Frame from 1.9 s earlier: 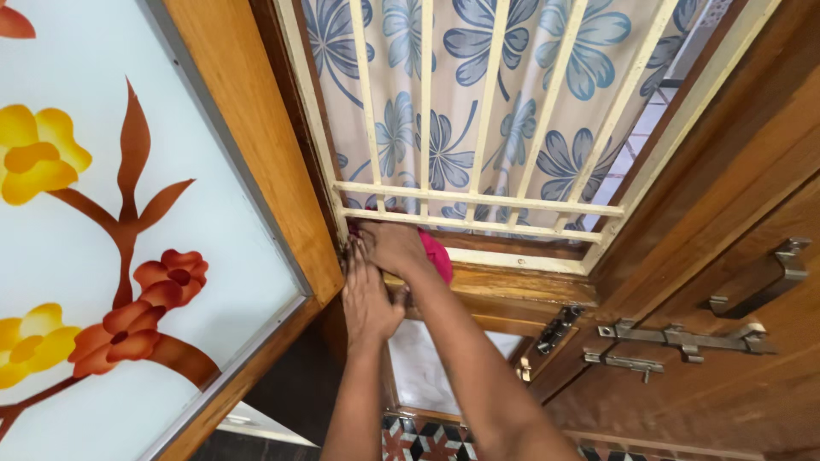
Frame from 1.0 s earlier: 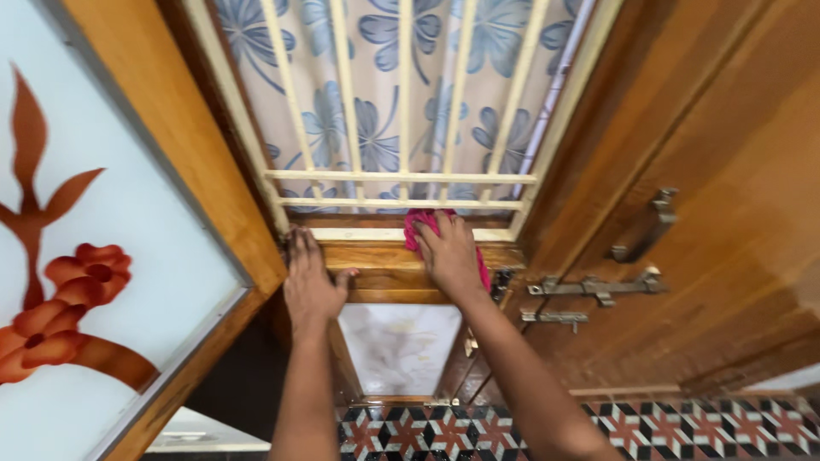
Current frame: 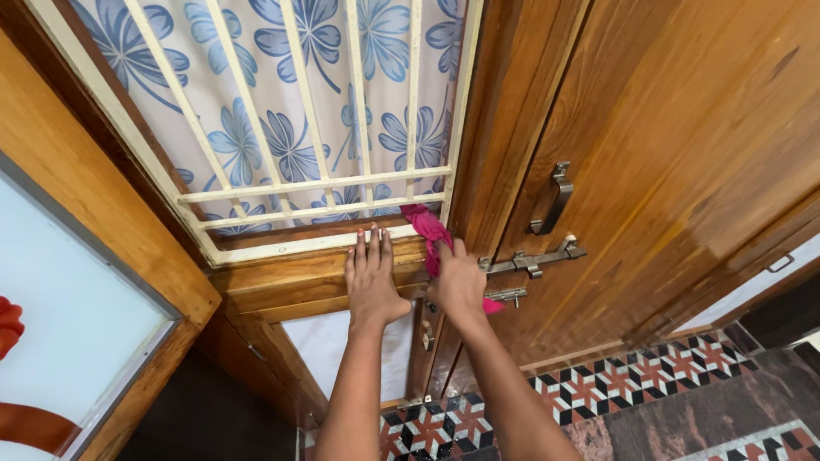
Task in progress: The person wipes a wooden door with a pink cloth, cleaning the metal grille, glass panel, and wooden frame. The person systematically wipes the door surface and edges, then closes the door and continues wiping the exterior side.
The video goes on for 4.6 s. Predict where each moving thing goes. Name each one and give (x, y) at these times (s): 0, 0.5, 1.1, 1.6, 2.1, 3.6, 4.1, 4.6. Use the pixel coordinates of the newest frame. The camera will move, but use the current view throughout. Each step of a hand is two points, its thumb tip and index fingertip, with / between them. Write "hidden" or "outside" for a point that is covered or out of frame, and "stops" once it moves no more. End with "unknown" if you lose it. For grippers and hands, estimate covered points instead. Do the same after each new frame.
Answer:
pink cloth: (430, 233) (442, 221) (445, 227) (456, 191) (459, 99) hidden (484, 8) outside
left hand: (401, 302)/(381, 230) (433, 252)/(420, 209) (388, 255)/(396, 232) (406, 167)/(411, 111) (414, 97)/outside outside outside outside
right hand: (437, 286)/(441, 244) (449, 233)/(455, 196) (438, 256)/(433, 231) (442, 144)/(437, 110) (456, 113)/(467, 84) unknown

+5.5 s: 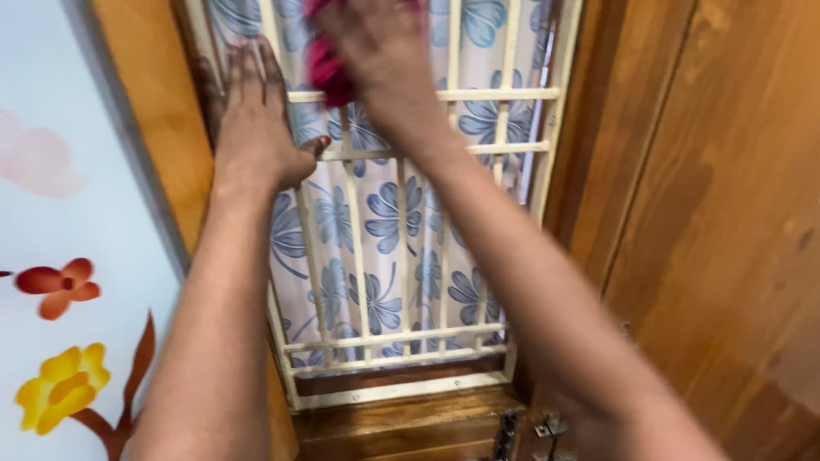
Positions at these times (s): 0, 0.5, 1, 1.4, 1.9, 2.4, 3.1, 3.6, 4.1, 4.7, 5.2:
pink cloth: (340, 51) (381, 75) (251, 23) (294, 70) (460, 97) (491, 109) (472, 139) (506, 215) (485, 194) (484, 281) (480, 313)
left hand: (323, 149)/(255, 37) (321, 135)/(242, 27) (319, 131)/(197, 19) (321, 128)/(217, 27) (332, 118)/(279, 19) (388, 135)/(371, 46) (443, 176)/(432, 108) (452, 202)/(434, 127) (469, 219)/(460, 168) (447, 288)/(439, 240) (456, 382)/(443, 321)
right hand: (364, 56)/(332, 4) (394, 113)/(362, 80) (278, 49)/outside (309, 112)/(274, 72) (467, 123)/(448, 95) (492, 144)/(470, 124) (468, 181)/(450, 145) (508, 252)/(486, 213) (484, 207)/(515, 163) (482, 286)/(510, 257) (489, 325)/(500, 298)

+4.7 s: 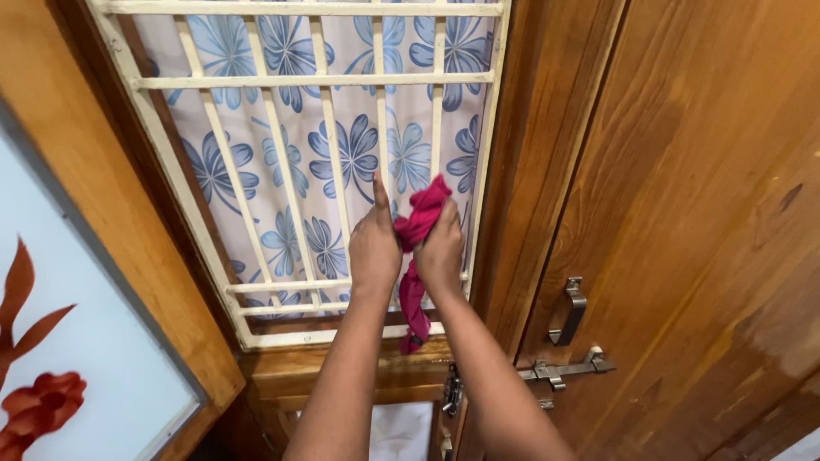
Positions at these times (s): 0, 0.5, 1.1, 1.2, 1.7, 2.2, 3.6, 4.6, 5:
pink cloth: (422, 220) (419, 252) (377, 299) (361, 314) (183, 436) outside (537, 351) (506, 315) (495, 309)
wood-framed door shutter with floral glass panel: (77, 269) (77, 269) (77, 269) (77, 269) (77, 269) outside (333, 175) (361, 183) (344, 182)
left hand: (383, 226)/(367, 175) (390, 318)/(378, 259) (364, 327)/(368, 318) (338, 336)/(343, 327) (111, 440)/(119, 418) outside (473, 333)/(408, 296) (454, 349)/(446, 336) (449, 326)/(444, 319)
right hand: (420, 225)/(450, 195) (426, 265)/(440, 238) (392, 287)/(391, 252) (373, 301)/(368, 262) (180, 451)/(180, 389) outside/(52, 454) (552, 348)/(521, 273) (522, 307)/(478, 258) (503, 296)/(465, 260)

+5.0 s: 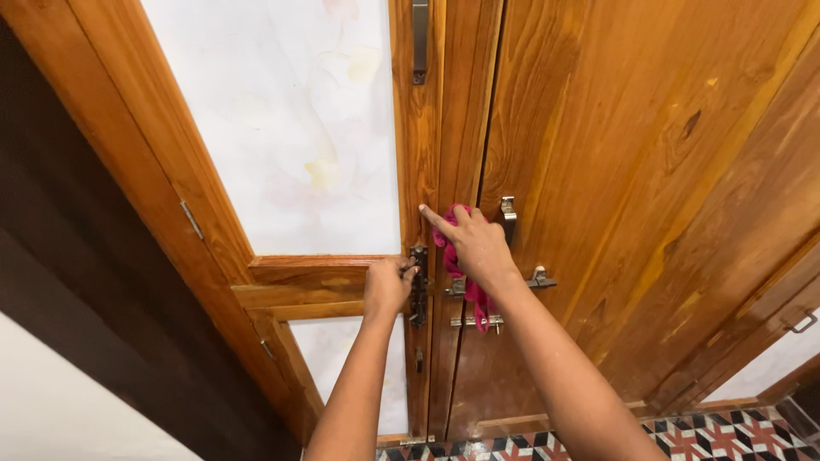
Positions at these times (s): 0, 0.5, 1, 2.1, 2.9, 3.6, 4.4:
pink cloth: (452, 250) (449, 251) (445, 255) (406, 227) (410, 145) outside (425, 129)
wood-framed door shutter with floral glass panel: (295, 122) (260, 57) stops
left hand: (415, 267)/(411, 262) (417, 260)/(414, 259) (409, 273)/(408, 273) (392, 236)/(379, 192) (391, 175)/(401, 158) (403, 3)/outside (411, 159)/(421, 143)
right hand: (462, 238)/(424, 202) (457, 242)/(423, 201) (461, 244)/(421, 200) (421, 187)/(425, 180) (423, 149)/(425, 131) outside (435, 151)/(445, 148)

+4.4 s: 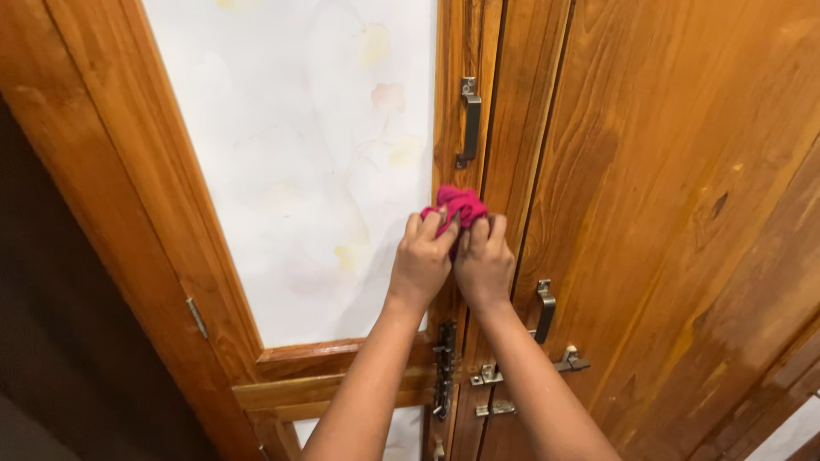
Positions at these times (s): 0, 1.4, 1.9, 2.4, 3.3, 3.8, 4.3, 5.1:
pink cloth: (457, 209) (317, 257) (180, 66) (243, 252) (98, 150) (115, 207) outside (121, 15)
left hand: (446, 238)/(455, 223) (297, 251)/(298, 222) (171, 68)/(144, 6) (233, 269)/(228, 232) (86, 220)/(53, 189) (115, 248)/outside (114, 248)/(10, 196) (126, 247)/(28, 192)
right hand: (466, 229)/(476, 225) (315, 249)/(301, 218) (169, 56)/outside (247, 261)/(235, 229) (128, 176)/(67, 142) (171, 241)/(111, 223) (52, 51)/(18, 30) (149, 52)/(120, 8)

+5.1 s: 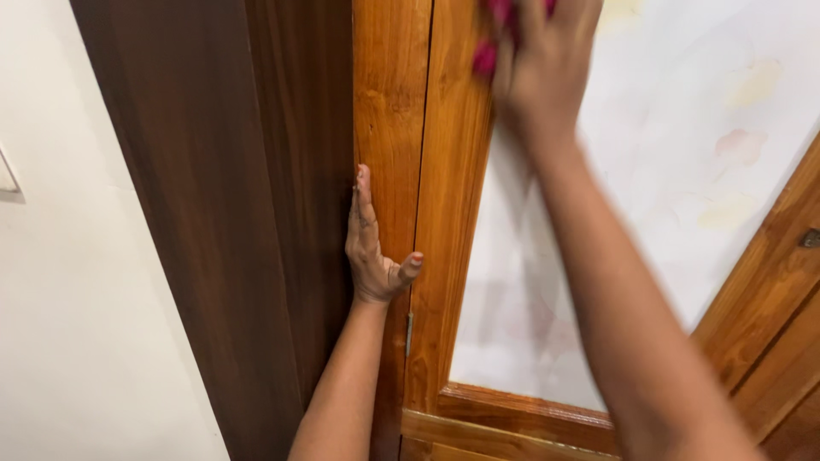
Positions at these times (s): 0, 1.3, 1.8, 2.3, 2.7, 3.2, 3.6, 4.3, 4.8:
pink cloth: (502, 26) (480, 270) (446, 272) (428, 310) (398, 169) (382, 367) (477, 247) (465, 378) (419, 362)
left hand: (424, 256)/(362, 180) (425, 273)/(369, 209) (416, 319)/(364, 255) (404, 343)/(357, 281) (403, 359)/(355, 304) (375, 412)/(349, 372) (413, 367)/(384, 328) (411, 368)/(384, 333) (386, 392)/(361, 358)
right hand: (502, 65)/(510, 18) (464, 289)/(460, 269) (453, 310)/(445, 284) (422, 327)/(407, 307) (408, 204)/(395, 185) (398, 408)/(372, 378) (473, 296)/(467, 267) (475, 384)/(453, 364) (424, 397)/(407, 372)

